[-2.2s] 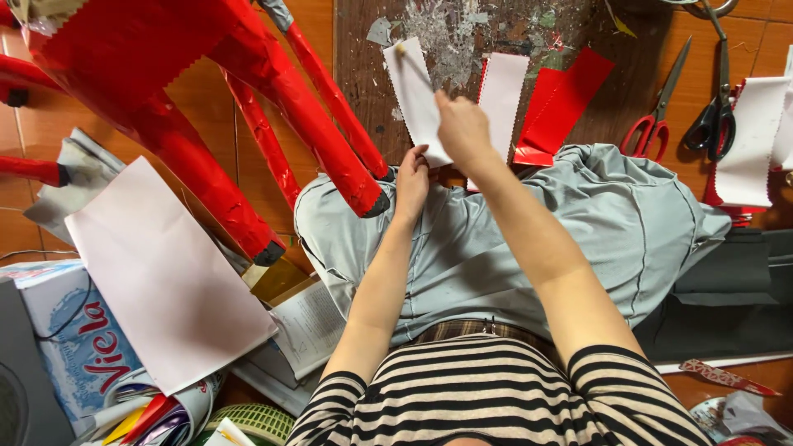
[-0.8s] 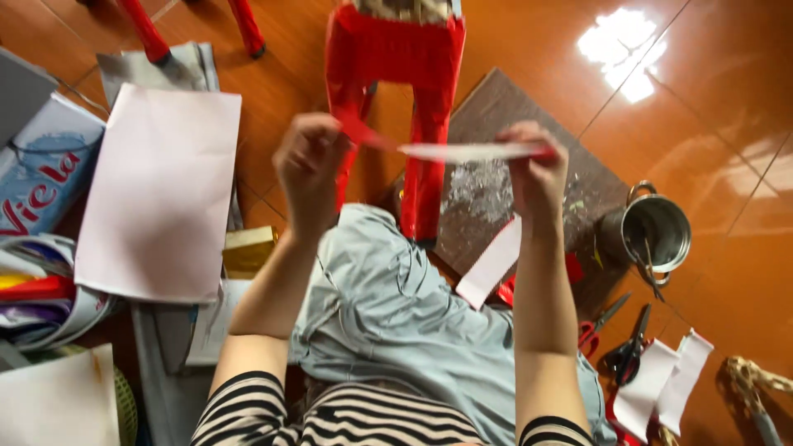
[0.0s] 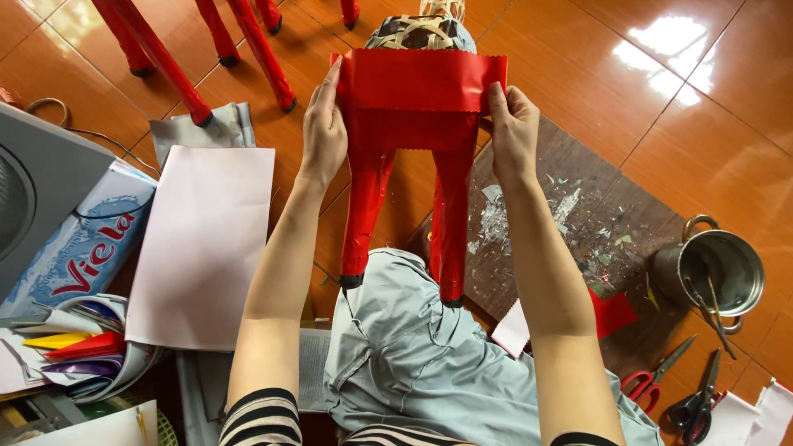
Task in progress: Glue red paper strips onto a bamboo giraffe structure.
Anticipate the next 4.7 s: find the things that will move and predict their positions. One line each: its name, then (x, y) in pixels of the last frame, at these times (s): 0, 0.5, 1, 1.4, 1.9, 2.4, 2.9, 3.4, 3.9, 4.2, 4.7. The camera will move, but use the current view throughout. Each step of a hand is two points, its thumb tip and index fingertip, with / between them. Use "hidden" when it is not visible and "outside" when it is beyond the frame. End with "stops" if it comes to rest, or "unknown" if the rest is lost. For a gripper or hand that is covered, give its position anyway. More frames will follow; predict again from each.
bamboo giraffe frame with red legs: (413, 126) (413, 127) (419, 127) (419, 129) (434, 94) (472, 95) stops
red paper strip with white back: (419, 81) (419, 82) (427, 83) (430, 83) (480, 69) (567, 93) stops
red paper strip with white back: (513, 328) (513, 328) (513, 328) (513, 328) (513, 328) (513, 328) (622, 289) (596, 262) (559, 253) stops
wooden glue brush stick: (709, 312) (709, 312) (709, 312) (709, 312) (709, 312) (709, 312) (709, 312) (709, 312) (709, 312) (714, 285) (680, 270)
left hand: (332, 101)/(337, 56) (339, 104)/(345, 61) (351, 104)/(369, 89) (349, 106)/(382, 108) (371, 170)/(392, 173) (495, 273)/(500, 277) (503, 256)/(507, 255) (509, 259)/(512, 259) (492, 250)/(497, 252) (492, 249)/(496, 253) (495, 260)/(496, 239)
right hand: (496, 84)/(485, 102) (489, 88)/(487, 99) (497, 101)/(485, 75) (496, 108)/(491, 81) (501, 167)/(505, 144) (529, 292)/(544, 280) (536, 287)/(548, 280) (530, 275)/(537, 271) (565, 272)/(571, 266) (702, 302)/(712, 295) (659, 288)/(656, 282)

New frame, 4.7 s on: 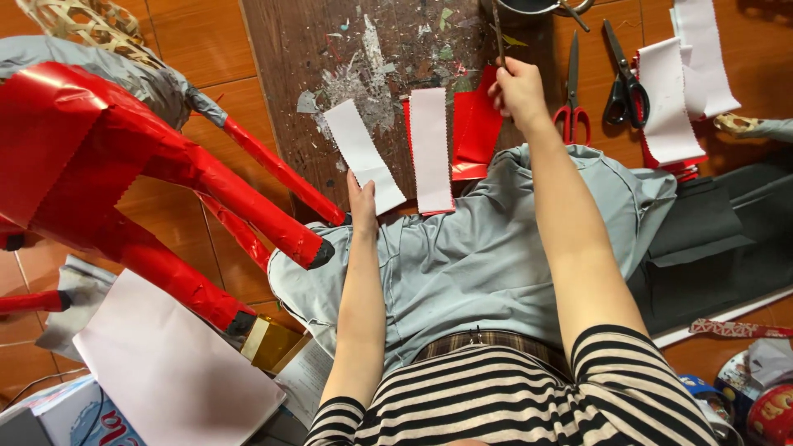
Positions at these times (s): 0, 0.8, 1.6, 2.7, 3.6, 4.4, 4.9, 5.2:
bamboo giraffe frame with red legs: (97, 146) (97, 146) (97, 146) (97, 146) (97, 146) (97, 146) (97, 146) (27, 209)
red paper strip with white back: (47, 134) (47, 134) (47, 134) (47, 134) (47, 134) (47, 134) (47, 134) outside
red paper strip with white back: (364, 156) (364, 154) (362, 147) (347, 165) (179, 257) outside outside outside
wooden glue brush stick: (498, 35) (355, 134) (405, 216) (488, 29) stops
left hand: (372, 180)/(358, 160) (372, 183)/(357, 170) (368, 181)/(374, 177) (359, 217)/(366, 194) (135, 303)/(119, 304) outside outside outside
right hand: (501, 66)/(497, 61) (406, 156)/(382, 138) (449, 239)/(434, 222) (473, 63)/(471, 54) (260, 165)/(252, 154) outside/(29, 70) (24, 63)/(55, 81) (9, 81)/(24, 82)

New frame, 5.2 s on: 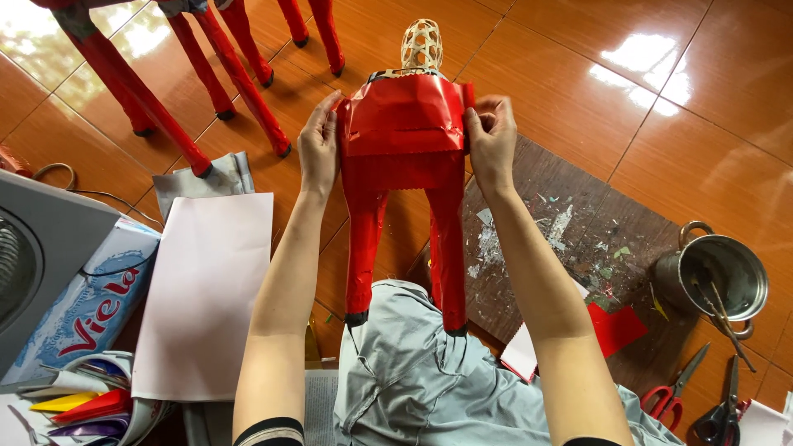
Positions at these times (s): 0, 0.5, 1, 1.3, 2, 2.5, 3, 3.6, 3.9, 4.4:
bamboo giraffe frame with red legs: (404, 161) (400, 158) (403, 158) (406, 163) (443, 134) (378, 160) (380, 143) (417, 144) stops
red paper strip with white back: (520, 351) (520, 351) (520, 351) (520, 351) (520, 351) (520, 351) (520, 351) (520, 351) (520, 351) (572, 290)
wooden glue brush stick: (721, 322) (721, 322) (721, 322) (721, 322) (721, 322) (721, 322) (721, 322) (721, 322) (721, 322) (697, 272)
left hand: (334, 110)/(339, 94) (340, 112)/(348, 97) (341, 127)/(363, 122) (341, 134)/(367, 131) (384, 246)/(374, 198) (382, 203)/(365, 176) (374, 203)/(361, 185) (377, 221)/(372, 214) (483, 291)/(485, 284) (492, 311)/(488, 291)
right hand: (471, 107)/(472, 112) (461, 124)/(457, 95) (488, 113)/(481, 87) (485, 110)/(464, 85) (456, 258)/(461, 204) (421, 230)/(425, 199) (416, 220)/(420, 193) (468, 280)/(476, 262) (498, 300)/(506, 285) (662, 283)/(666, 280)

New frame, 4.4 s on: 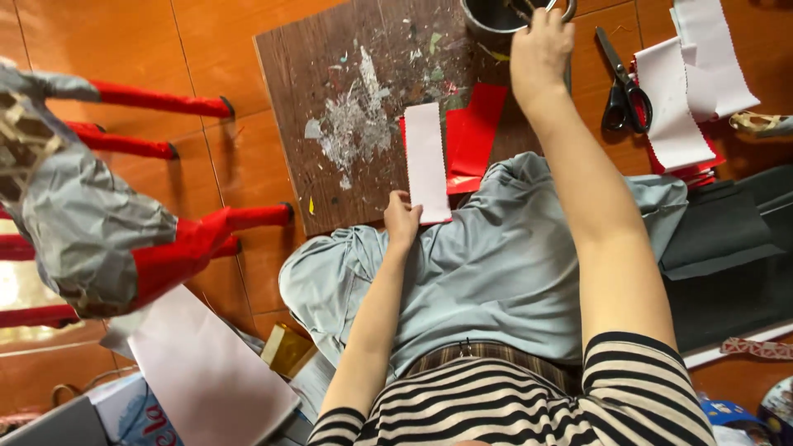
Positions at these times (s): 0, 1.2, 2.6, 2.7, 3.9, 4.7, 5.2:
red paper strip with white back: (426, 162) (359, 173) (348, 168) (350, 169) (342, 208) (135, 413) (46, 425)
wooden glue brush stick: (525, 12) (387, 164) (364, 156) (348, 148) (497, 62) stops
left hand: (421, 206)/(404, 194) (388, 192)/(387, 182) (374, 192)/(384, 188) (375, 193)/(384, 191) (368, 228)/(366, 219) (179, 363)/(179, 351) (93, 345)/(94, 332)
right hand: (521, 42)/(523, 35) (430, 163)/(423, 159) (414, 186)/(393, 166) (394, 173)/(378, 156) (524, 81)/(501, 78) (293, 251)/(282, 249) (163, 289)/(158, 288)

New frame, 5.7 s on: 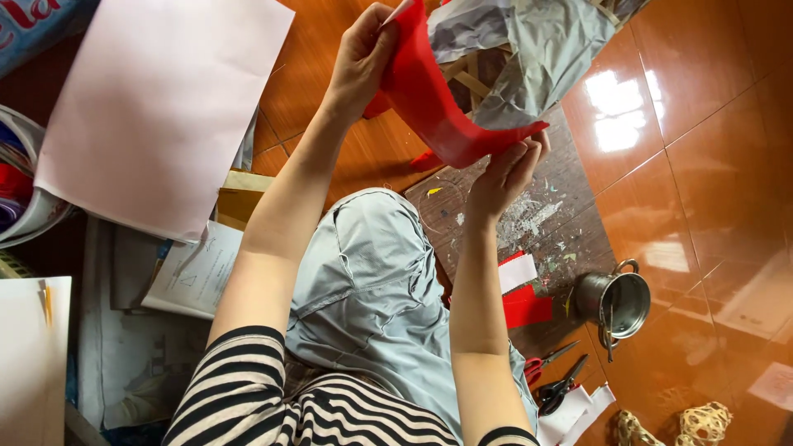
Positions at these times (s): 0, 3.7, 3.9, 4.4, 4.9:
bamboo giraffe frame with red legs: (508, 68) hidden hidden hidden (538, 115)
red paper strip with white back: (436, 109) hidden hidden hidden (551, 144)

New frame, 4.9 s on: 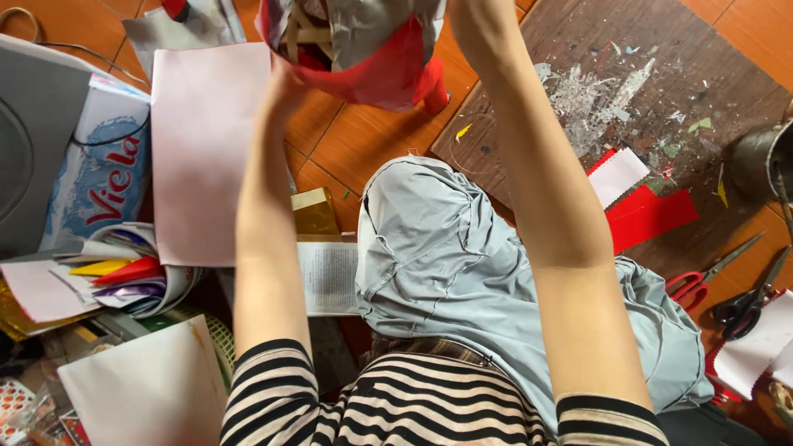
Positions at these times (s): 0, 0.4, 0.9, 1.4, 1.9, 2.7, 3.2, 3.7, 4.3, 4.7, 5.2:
bamboo giraffe frame with red legs: (357, 43) (361, 37) outside outside stops
red paper strip with white back: (372, 74) (389, 80) (354, 79) (373, 21) stops
red paper strip with white back: (616, 177) (616, 177) (616, 177) (616, 177) (594, 186) (556, 160) (528, 138) (523, 129) (518, 142) (520, 141) (533, 126)
wooden glue brush stick: hidden outside outside outside outside (758, 180) (608, 181) (549, 103) (537, 203) (560, 216) (575, 99)
left hand: (332, 90)/(312, 48) (375, 82)/(399, 76) (386, 85)/(385, 63) (387, 122)/(384, 125) (513, 205)/(500, 181) (475, 169)/(470, 170) (490, 168)/(497, 161) (494, 166)/(499, 159) (489, 165)/(494, 168) (485, 162)/(496, 166) (484, 160)/(490, 162)

